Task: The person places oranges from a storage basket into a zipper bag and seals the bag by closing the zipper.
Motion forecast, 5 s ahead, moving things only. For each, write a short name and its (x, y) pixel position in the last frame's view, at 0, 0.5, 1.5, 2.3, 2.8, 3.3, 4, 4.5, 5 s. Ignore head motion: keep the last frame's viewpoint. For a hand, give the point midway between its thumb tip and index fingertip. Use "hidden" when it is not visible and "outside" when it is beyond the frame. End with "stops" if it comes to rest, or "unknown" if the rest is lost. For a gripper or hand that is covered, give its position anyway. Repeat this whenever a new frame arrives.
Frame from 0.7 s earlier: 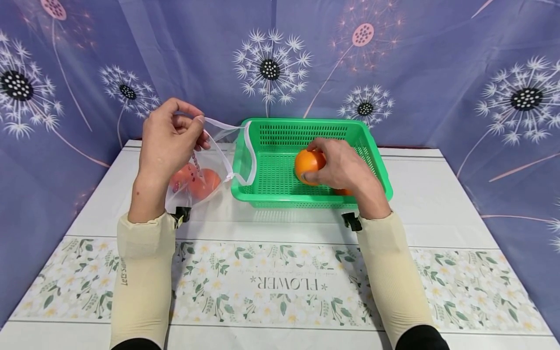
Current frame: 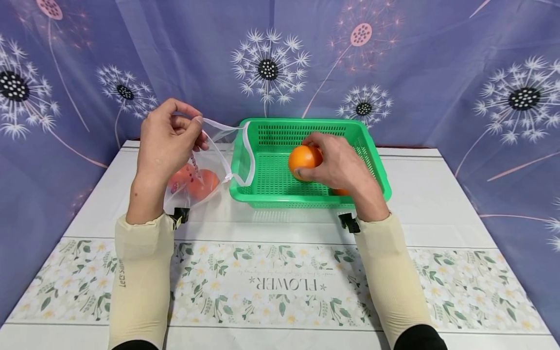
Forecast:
orange: (304, 162) (297, 160) (275, 157) (254, 155) (243, 154) (238, 153) (234, 150) (229, 154) (224, 158)
right hand: (303, 160) (296, 159) (272, 154) (251, 151) (241, 152) (236, 152) (231, 150) (223, 155) (220, 158)

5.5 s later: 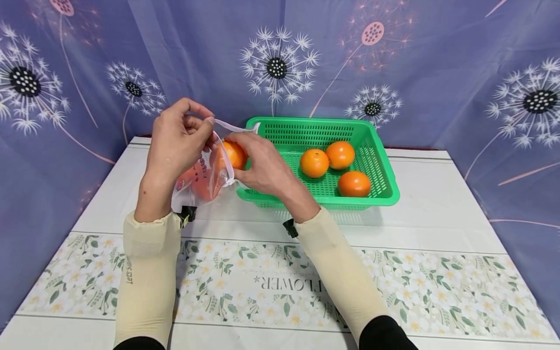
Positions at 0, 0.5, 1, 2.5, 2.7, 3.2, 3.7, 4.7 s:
right hand: (227, 156) (228, 154) (231, 153) (256, 158) (261, 157) (273, 156) (283, 154) (298, 151)

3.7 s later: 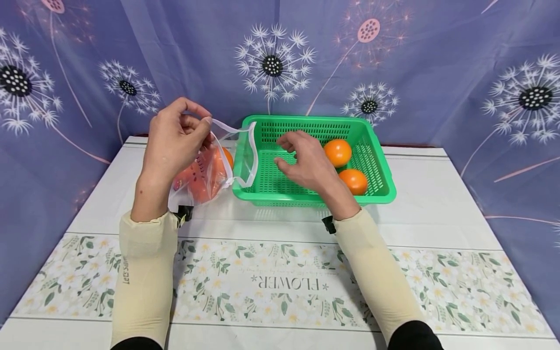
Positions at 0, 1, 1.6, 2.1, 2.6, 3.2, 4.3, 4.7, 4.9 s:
orange: (311, 161) (311, 161) (311, 161) (307, 165) (305, 169) (303, 172) (293, 160) (286, 157) (282, 157)
right hand: (279, 153) (295, 150) (297, 156) (298, 164) (300, 169) (303, 172) (291, 161) (284, 157) (281, 157)

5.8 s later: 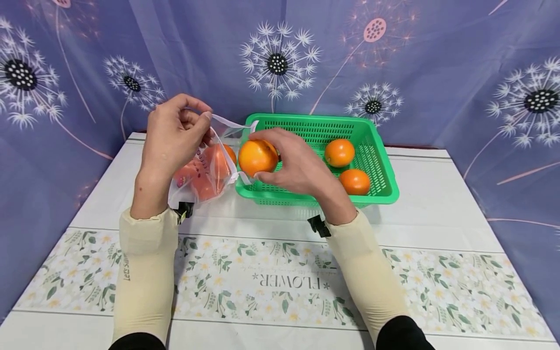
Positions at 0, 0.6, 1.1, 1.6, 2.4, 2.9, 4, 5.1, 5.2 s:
orange: (257, 158) (245, 164) (240, 166) (231, 159) (215, 162) stops
right hand: (256, 158) (239, 165) (239, 163) (234, 157) (248, 158) (261, 158) (296, 156) (325, 155) (327, 156)

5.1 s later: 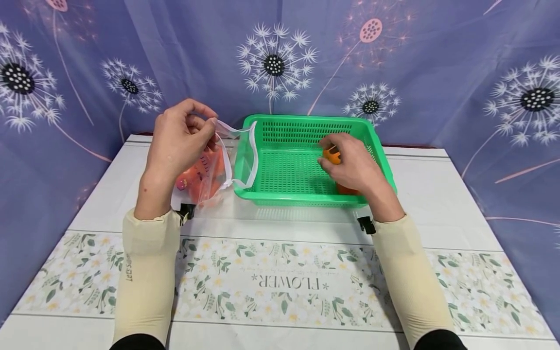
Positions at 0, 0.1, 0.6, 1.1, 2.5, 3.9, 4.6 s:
orange: (350, 184) (350, 184) (350, 184) (350, 184) (348, 181) (345, 172) (343, 166)
right hand: (322, 155) (325, 156) (336, 156) (341, 165) (337, 183) (339, 167) (339, 159)

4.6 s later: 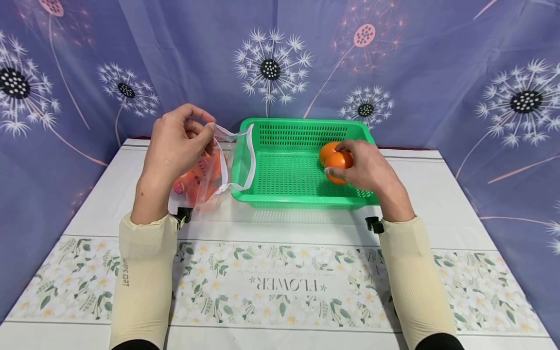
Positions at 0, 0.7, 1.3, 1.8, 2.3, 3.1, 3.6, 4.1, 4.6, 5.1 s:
orange: (339, 167) (332, 162) (323, 161) (304, 157) (284, 154) (260, 154) (245, 155) (235, 157) (226, 162) (221, 166)
right hand: (335, 161) (327, 159) (318, 157) (299, 153) (278, 150) (253, 149) (239, 150) (230, 154) (218, 161) (212, 165)

